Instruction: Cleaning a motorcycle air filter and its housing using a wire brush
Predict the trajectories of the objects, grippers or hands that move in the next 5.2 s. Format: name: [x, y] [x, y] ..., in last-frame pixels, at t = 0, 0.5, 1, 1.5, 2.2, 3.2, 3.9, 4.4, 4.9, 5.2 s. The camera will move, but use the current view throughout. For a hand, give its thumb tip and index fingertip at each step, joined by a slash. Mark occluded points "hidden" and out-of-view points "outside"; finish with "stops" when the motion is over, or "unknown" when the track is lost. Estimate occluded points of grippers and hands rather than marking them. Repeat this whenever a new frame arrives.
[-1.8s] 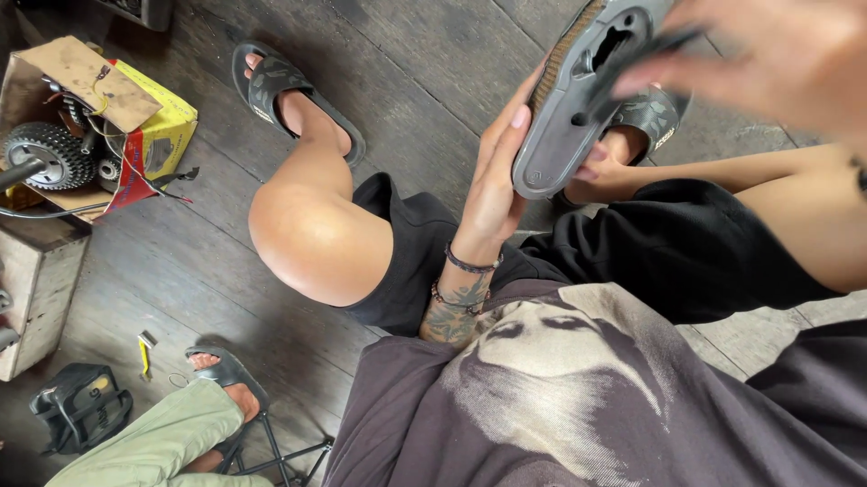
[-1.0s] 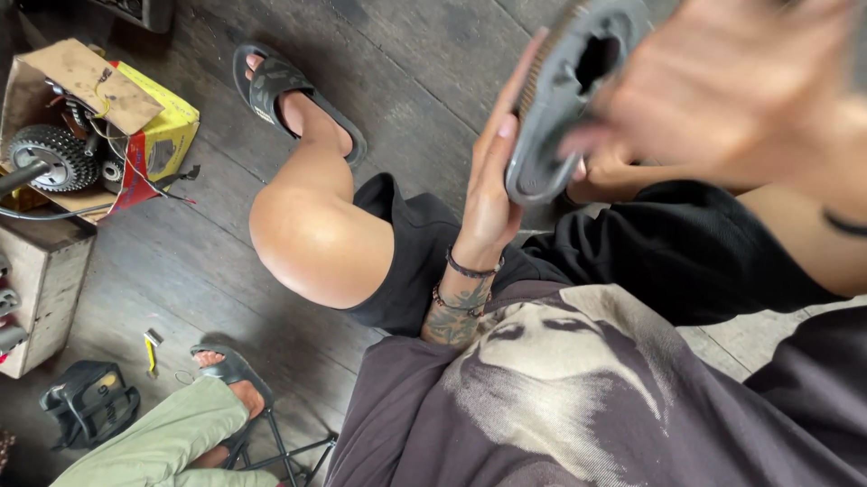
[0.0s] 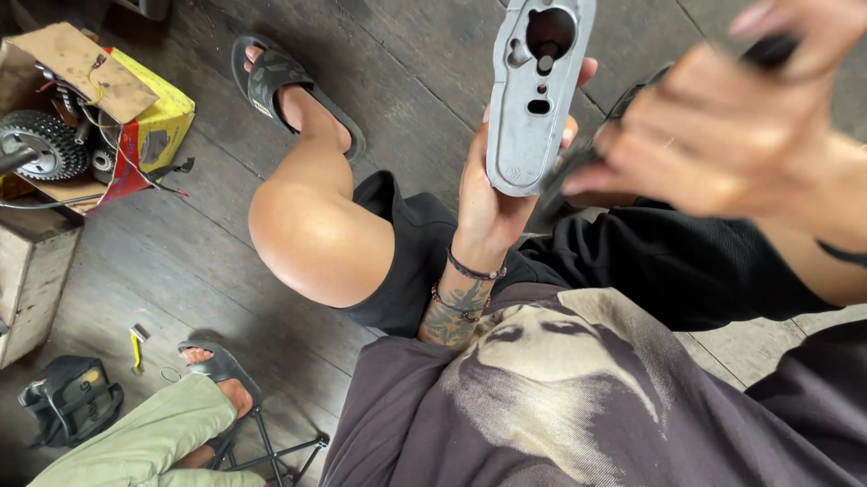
gray metal air filter assembly: [536, 87] [520, 85] [524, 87] [544, 83] [582, 107] [569, 144] [561, 127] [565, 141] [567, 149] [551, 145]
black-handled wire brush: [664, 129] [684, 114] [618, 129] [646, 89] [671, 75] [666, 102] [684, 109] [693, 65] [713, 39] [624, 131]
left hand: [493, 105]/[559, 58] [472, 112]/[505, 56] [478, 121]/[486, 75] [496, 119]/[513, 66] [531, 127]/[550, 74] [534, 138]/[539, 52] [532, 124]/[535, 34] [525, 129]/[545, 44] [528, 136]/[553, 62] [513, 139]/[531, 55]
right hand: [564, 176]/[631, 125] [554, 178]/[630, 141] [561, 180]/[630, 123] [581, 160]/[639, 110] [577, 146]/[630, 91] [570, 155]/[675, 103] [544, 216]/[627, 178] [586, 132]/[698, 80] [652, 74]/[746, 45] [561, 137]/[651, 127]

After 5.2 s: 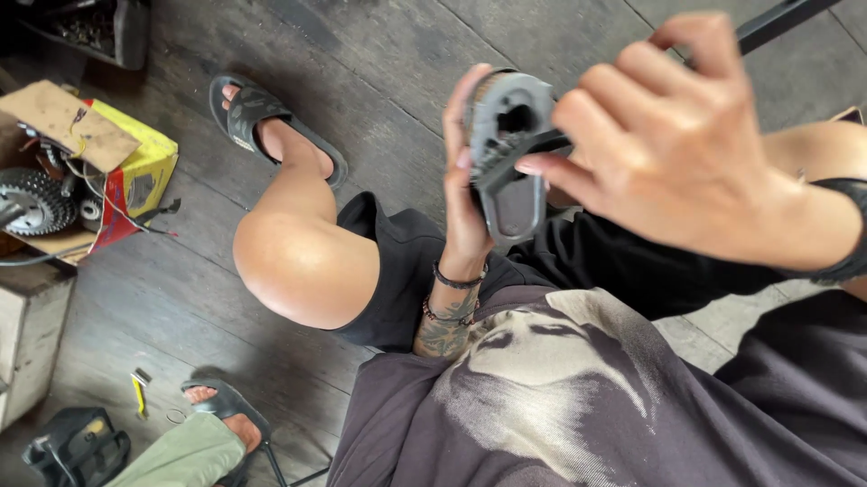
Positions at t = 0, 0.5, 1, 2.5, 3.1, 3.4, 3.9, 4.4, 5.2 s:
gray metal air filter assembly: [507, 154] [285, 161] [397, 155] [485, 152] [495, 153] stops
black-handled wire brush: [569, 135] [353, 113] [398, 96] [577, 72] [593, 93] [566, 106] [566, 133] [590, 96] [587, 97]
left hand: [468, 153]/[479, 72] [332, 169]/[354, 130] [345, 153]/[372, 89] [438, 162]/[446, 80] [451, 185]/[428, 98] [458, 185]/[434, 102] [455, 186]/[437, 97] [457, 184]/[424, 113] [470, 182]/[434, 112]
right hand: [512, 147]/[594, 129] [355, 204]/[389, 157] [437, 63]/[449, 54] [557, 95]/[594, 66] [572, 105]/[603, 86] [557, 125]/[593, 116] [557, 128]/[594, 118] [573, 98]/[610, 95] [583, 95]/[617, 97]

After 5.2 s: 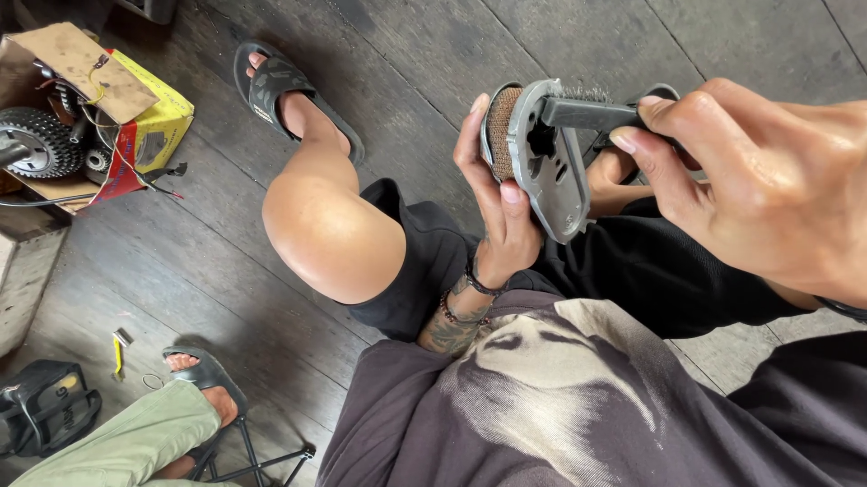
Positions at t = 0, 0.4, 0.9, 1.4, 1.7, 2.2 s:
black-handled wire brush: [637, 119] [645, 127] [653, 146] [653, 142] [663, 130] [652, 150]
left hand: [509, 186]/[479, 112] [511, 180]/[486, 105] [509, 184]/[482, 111] [511, 187]/[487, 115] [509, 194]/[484, 115] [523, 200]/[497, 124]
right hand: [634, 117]/[667, 123] [633, 122]/[676, 132] [644, 141]/[679, 152] [646, 147]/[679, 147] [650, 148]/[677, 135] [649, 161]/[681, 150]

